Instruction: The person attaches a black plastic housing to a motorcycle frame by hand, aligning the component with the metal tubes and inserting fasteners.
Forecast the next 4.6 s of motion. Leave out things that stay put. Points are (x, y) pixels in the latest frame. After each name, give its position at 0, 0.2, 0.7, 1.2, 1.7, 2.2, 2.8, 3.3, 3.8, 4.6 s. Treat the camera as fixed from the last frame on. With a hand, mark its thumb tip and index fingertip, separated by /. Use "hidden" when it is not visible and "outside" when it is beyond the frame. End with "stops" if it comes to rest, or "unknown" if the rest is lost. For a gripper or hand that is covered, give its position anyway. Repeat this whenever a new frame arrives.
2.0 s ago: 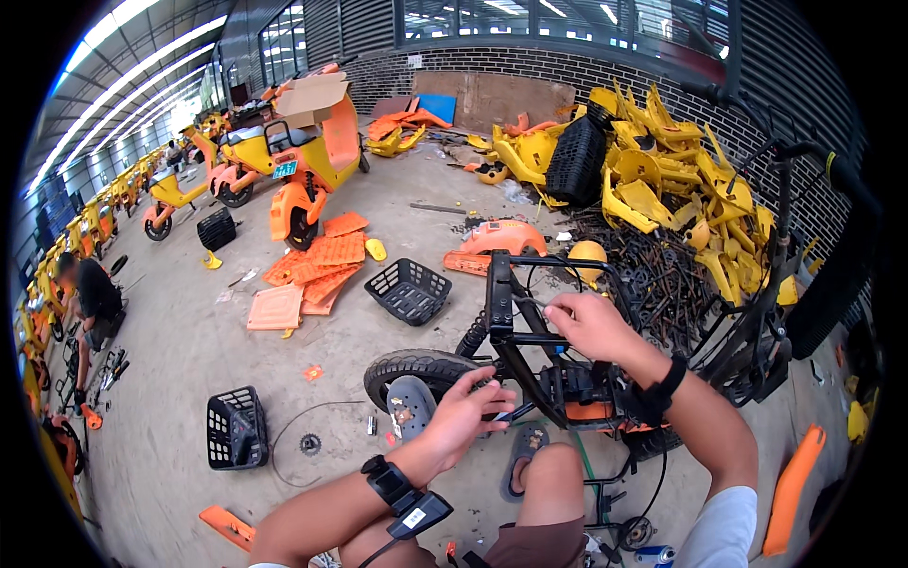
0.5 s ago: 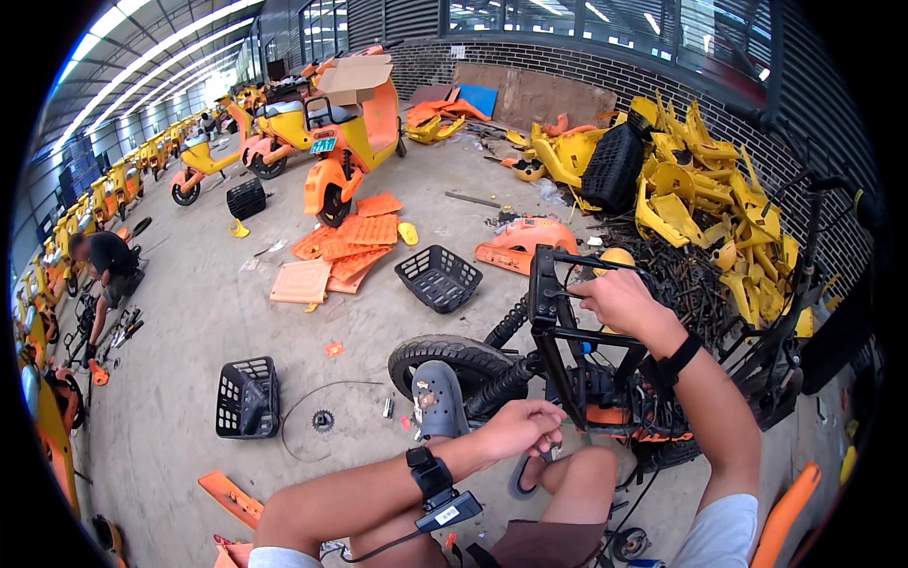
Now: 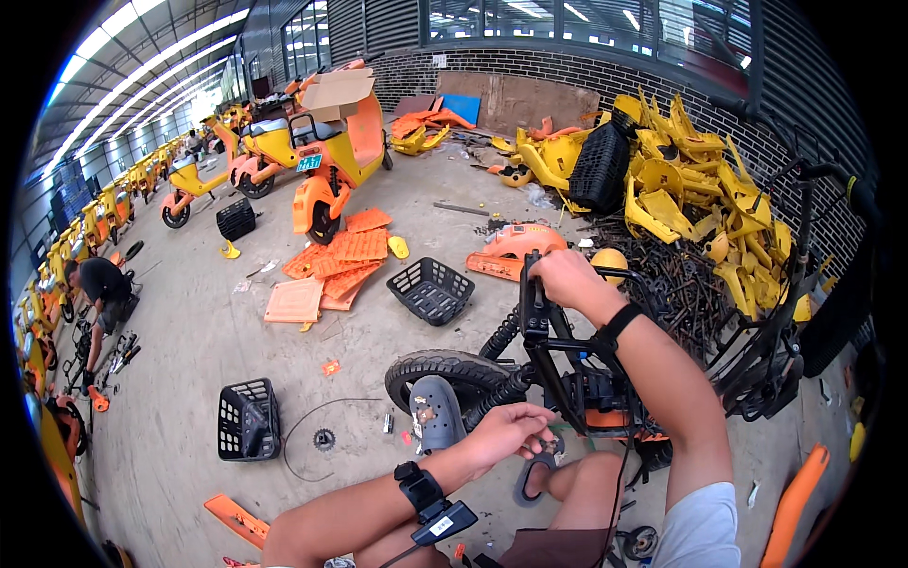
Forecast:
dark metal ring wrench: (536, 270) (527, 267) (507, 273) (564, 300) (586, 317) stops
left hand: (542, 420)/(553, 419) (536, 414)/(547, 415) (534, 409)/(545, 407) (501, 358)/(508, 359) (527, 314)/(534, 305) stops
right hand: (546, 281)/(539, 280) (533, 283)/(532, 280) (519, 289)/(510, 262) (572, 305)/(574, 305) (587, 320)/(589, 322) stops

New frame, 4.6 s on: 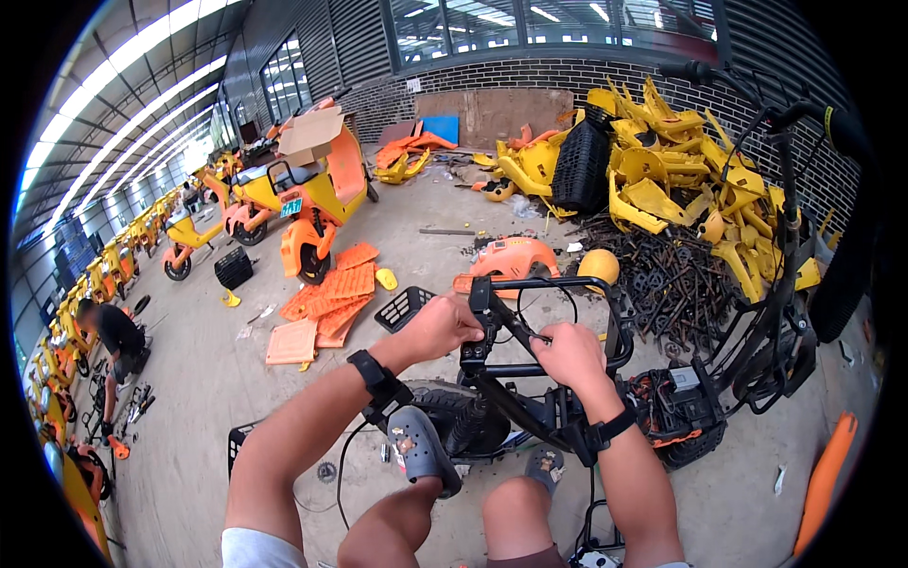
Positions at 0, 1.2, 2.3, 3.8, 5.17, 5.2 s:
dark metal ring wrench: (541, 338) (534, 317) (527, 320) (549, 345) hidden hidden
left hand: (478, 340)/(478, 334) (469, 472)/(484, 463) (490, 476)/(500, 473) (457, 453)/(467, 452) (432, 329)/(418, 341) (437, 326)/(420, 339)
right hand: (537, 345)/(541, 343) (527, 303)/(512, 315) (539, 307)/(539, 314) (536, 342)/(527, 335) (498, 444)/(510, 419) (496, 445)/(507, 420)

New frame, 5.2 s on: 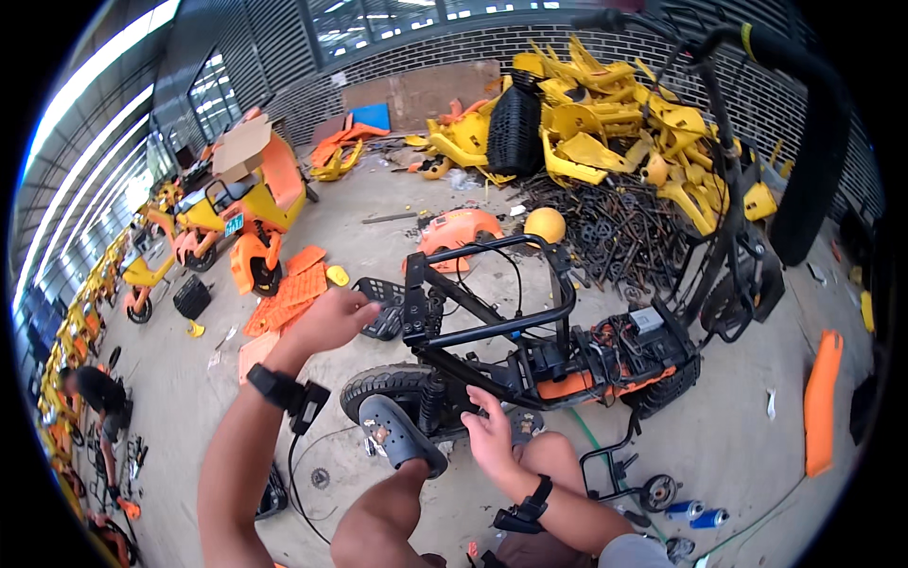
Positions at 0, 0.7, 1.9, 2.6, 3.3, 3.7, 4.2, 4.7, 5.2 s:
dark metal ring wrench: hidden (393, 303) (401, 313) (394, 306) (409, 304) (400, 300) (396, 306) (391, 318) (371, 347)
left hand: (379, 308)/(367, 324) (405, 302)/(376, 313) (419, 313)/(406, 306) (388, 307)/(382, 318) (412, 300)/(389, 310) (404, 300)/(380, 308) (401, 302)/(380, 313) (402, 306)/(383, 333) (410, 307)/(392, 338)
right hand: (465, 415)/(471, 388) (458, 419)/(457, 396) (455, 419)/(452, 401) (489, 382)/(511, 360) (449, 410)/(438, 405) (434, 416)/(423, 415) (426, 421)/(415, 419) stops

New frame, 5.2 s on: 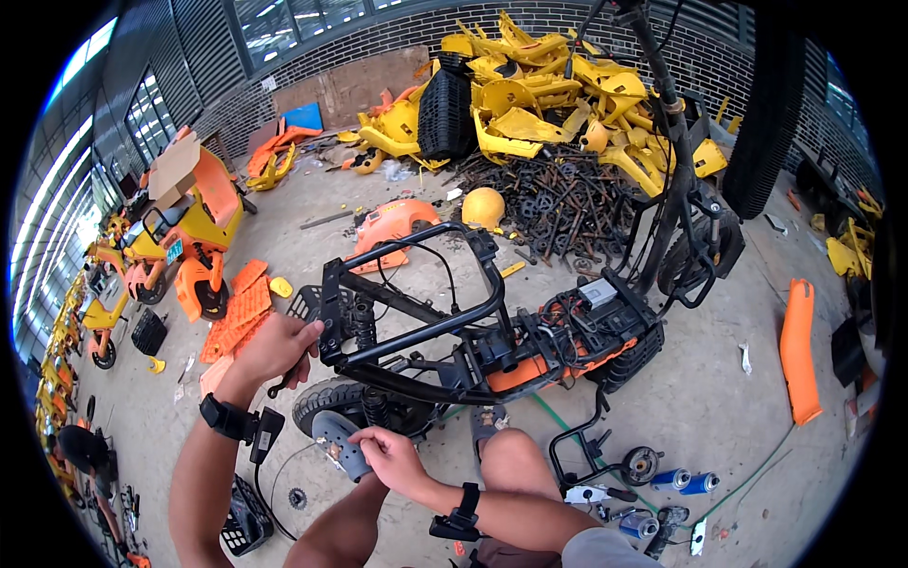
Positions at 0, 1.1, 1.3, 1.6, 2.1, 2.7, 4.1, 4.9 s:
dark metal ring wrench: (291, 372) (303, 390) (329, 368) (367, 331) (346, 318) (306, 330) (314, 377) (355, 366)
left hand: (323, 324)/(311, 358) (311, 352)/(320, 383) (326, 348)/(348, 371) (367, 318)/(392, 333) (335, 305)/(344, 301) (310, 321)/(298, 353) (326, 333)/(326, 370) (343, 346)/(364, 376)

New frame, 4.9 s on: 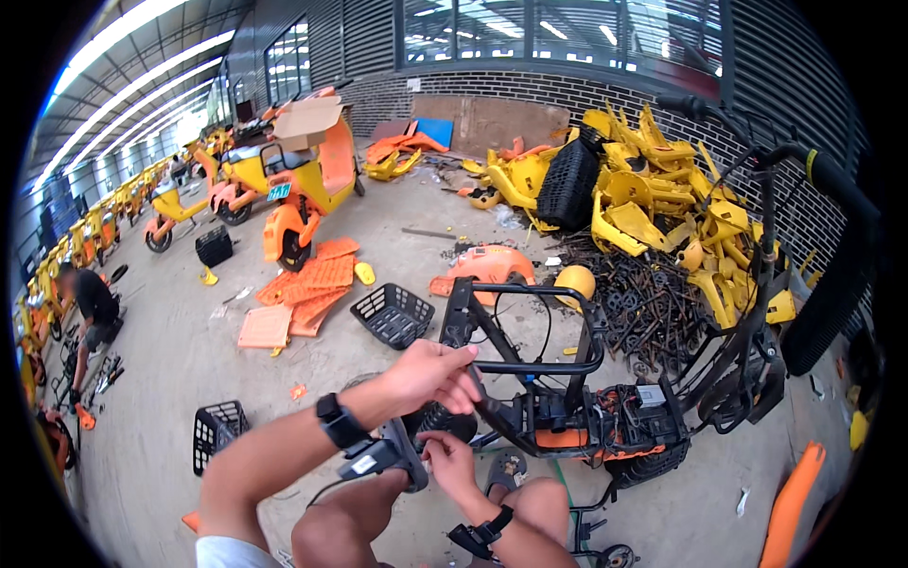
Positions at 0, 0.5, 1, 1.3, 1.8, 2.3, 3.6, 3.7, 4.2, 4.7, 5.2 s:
dark metal ring wrench: (471, 372) (418, 526) (514, 396) (487, 304) (477, 324) (474, 339) (474, 295) (476, 293) (453, 286) (420, 366) (439, 375)
left hand: (470, 352)/(473, 384) (413, 514)/(425, 535) (477, 424)/(498, 429) (449, 370)/(432, 362) (479, 379)/(480, 369) (476, 384)/(477, 373) (486, 382)/(474, 372) (486, 383)/(475, 373) (484, 385)/(477, 371) (477, 385)/(469, 365) (478, 383)/(472, 361)
right hand: (428, 440)/(419, 436) (407, 537)/(388, 513) (518, 408)/(507, 393) (502, 316)/(494, 306) (496, 334)/(485, 323) (482, 356)/(481, 333) (471, 306)/(482, 300) (471, 304)/(480, 298) (456, 311)/(446, 284) (428, 356)/(432, 349) (450, 370)/(443, 358)

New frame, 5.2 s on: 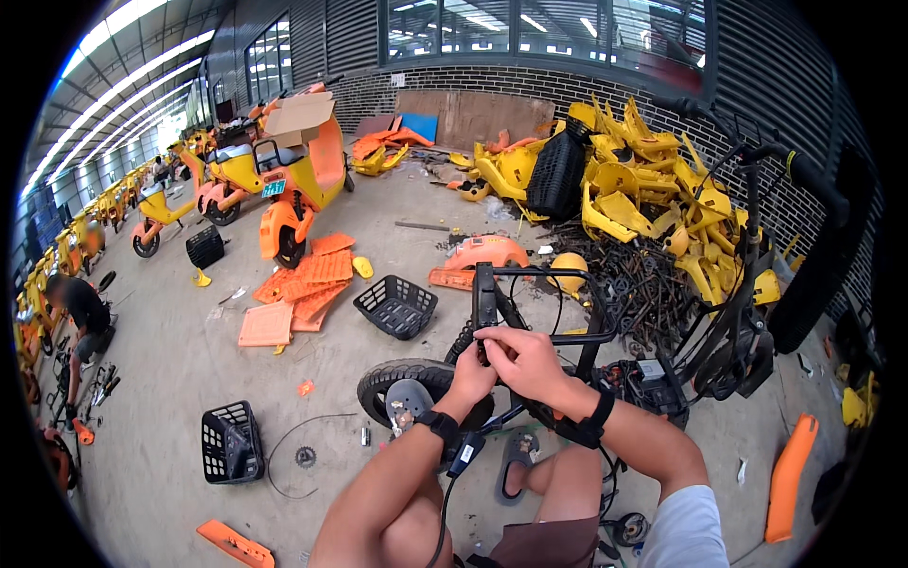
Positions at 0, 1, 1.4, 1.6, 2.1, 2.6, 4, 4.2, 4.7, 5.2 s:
dark metal ring wrench: (484, 351) (429, 411) (428, 412) (425, 408) (479, 397) (514, 391) (510, 325) (508, 330) (504, 327) (507, 269)
left hand: (507, 361)/(499, 341) (436, 372)/(438, 364) (444, 373)/(444, 367) (436, 363)/(438, 357) (475, 389)/(481, 393) (494, 402)/(502, 413) (512, 361)/(504, 355) (512, 362)/(504, 359) stops
right hand: (494, 346)/(486, 335) (436, 434)/(436, 418) (430, 425)/(432, 414) (429, 424)/(430, 420) (506, 376)/(500, 376) (502, 399)/(486, 391) (520, 330)/(515, 325) (527, 348)/(518, 328) (538, 346)/(511, 321) (509, 302)/(514, 303)

